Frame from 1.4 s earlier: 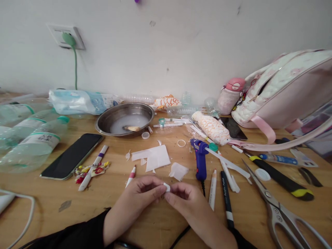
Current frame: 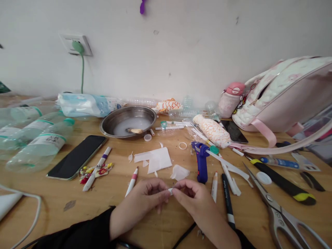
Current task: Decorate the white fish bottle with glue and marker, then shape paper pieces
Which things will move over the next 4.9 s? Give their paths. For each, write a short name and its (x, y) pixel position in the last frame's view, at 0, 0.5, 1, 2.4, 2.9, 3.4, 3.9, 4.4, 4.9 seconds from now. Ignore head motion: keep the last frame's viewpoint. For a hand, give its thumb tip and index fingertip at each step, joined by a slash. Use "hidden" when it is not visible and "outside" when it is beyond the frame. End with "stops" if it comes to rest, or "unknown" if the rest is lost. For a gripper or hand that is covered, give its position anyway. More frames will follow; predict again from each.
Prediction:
small twisted white paper piece: (171, 191) (168, 192) (170, 200) (167, 197) (167, 197) (160, 185) (153, 175) stops
left hand: (176, 194)/(170, 201) (172, 188)/(165, 195) (176, 197)/(169, 198) (172, 199)/(168, 196) (171, 197)/(166, 193) unknown
right hand: (173, 193)/(172, 194) (172, 193)/(169, 193) (172, 197)/(171, 203) unknown

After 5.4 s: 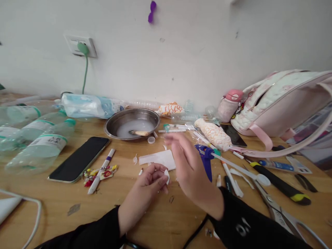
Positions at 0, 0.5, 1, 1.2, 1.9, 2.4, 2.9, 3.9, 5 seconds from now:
small twisted white paper piece: (167, 176) (172, 180) (172, 182) (173, 183) (173, 182) (173, 183) (171, 183) (173, 195) (172, 181)
left hand: (171, 176)/(166, 172) (176, 179)/(171, 180) (176, 182)/(173, 183) (175, 183)/(172, 183) (177, 182)/(173, 183) (177, 180)/(172, 183) (174, 183)/(172, 185) (177, 202)/(178, 192) (174, 179)/(169, 186)
right hand: (176, 143)/(164, 138) (194, 193)/(181, 177) (192, 195)/(175, 181) (192, 193)/(174, 180) (193, 190)/(177, 178) (192, 190)/(176, 179) (192, 190)/(175, 179) (179, 195)/(180, 171) (190, 198)/(173, 182)

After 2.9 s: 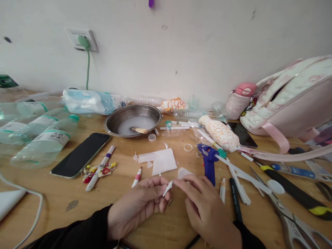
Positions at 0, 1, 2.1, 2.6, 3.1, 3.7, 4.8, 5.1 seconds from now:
small twisted white paper piece: (168, 187) (169, 201) (170, 185) (170, 185) (169, 185) (169, 184) (172, 184) (169, 181)
left hand: (171, 188)/(169, 189) (173, 210)/(175, 197) (171, 183)/(166, 190) (172, 183)/(168, 189) (169, 185)/(168, 188) (171, 187)/(169, 189) (174, 189)/(166, 185) (172, 185)/(165, 184)
right hand: (192, 196)/(173, 183) (176, 200)/(179, 175) (189, 204)/(171, 186) (188, 204)/(170, 186) (186, 205)/(170, 186) (187, 207)/(169, 188) (185, 182)/(179, 178) (186, 184)/(178, 178)

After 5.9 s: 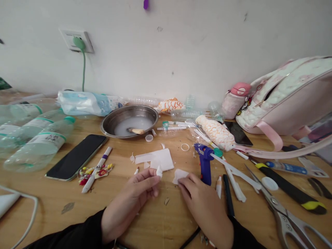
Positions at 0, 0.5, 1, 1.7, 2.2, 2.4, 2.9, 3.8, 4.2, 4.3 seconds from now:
small twisted white paper piece: (159, 172) (163, 177) (166, 185) hidden hidden hidden hidden hidden hidden hidden
torn white tissue scrap: (180, 176) (175, 185) (170, 185) (171, 186) (169, 194) (170, 194) (170, 200) (169, 195) stops
left hand: (162, 177)/(159, 179) (166, 183)/(161, 187) (173, 190)/(164, 195) (171, 191)/(163, 197) (174, 201)/(165, 202) (174, 204)/(167, 191) (173, 189)/(168, 193) (173, 194)/(167, 197) (170, 195)/(167, 197) (169, 196)/(166, 193)
right hand: (183, 185)/(178, 184) (179, 181)/(180, 187) (179, 180)/(176, 187) (178, 186)/(183, 175) (170, 194)/(177, 177) (169, 192)/(179, 177) (169, 194)/(179, 180) (174, 189)/(181, 178) stops

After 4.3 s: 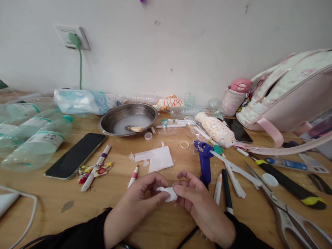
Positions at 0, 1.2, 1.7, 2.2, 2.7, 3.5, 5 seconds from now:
torn white tissue scrap: (168, 194) (167, 190) (168, 192) (170, 190) (168, 187) (170, 188) (173, 184)
left hand: (168, 193)/(166, 190) (170, 189)/(163, 195) (170, 189)/(165, 197) (168, 187)/(161, 195) (166, 182)/(164, 187) (170, 189)/(168, 192) (171, 185)/(166, 193)
right hand: (174, 187)/(178, 177) (170, 192)/(177, 178) (173, 189)/(177, 177) (175, 188)/(180, 178) (173, 191)/(175, 183) (169, 193)/(176, 181) (173, 185)/(181, 176)

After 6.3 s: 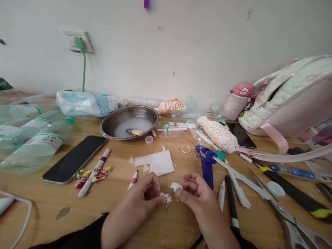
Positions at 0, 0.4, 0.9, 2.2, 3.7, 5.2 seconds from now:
small twisted white paper piece: (176, 187) (174, 189) (177, 187) (172, 198) (170, 190) (169, 200)
torn white tissue scrap: (176, 187) (174, 189) (177, 187) (172, 198) (170, 190) (169, 200)
left hand: (166, 197)/(158, 196) (165, 193)/(168, 195) (168, 201)/(158, 209) (168, 197)/(166, 203) (172, 207)/(166, 190) (172, 200)/(163, 195)
right hand: (176, 189)/(184, 180) (174, 193)/(183, 180) (177, 189)/(186, 178) (171, 202)/(178, 188) (174, 195)/(177, 202) unknown

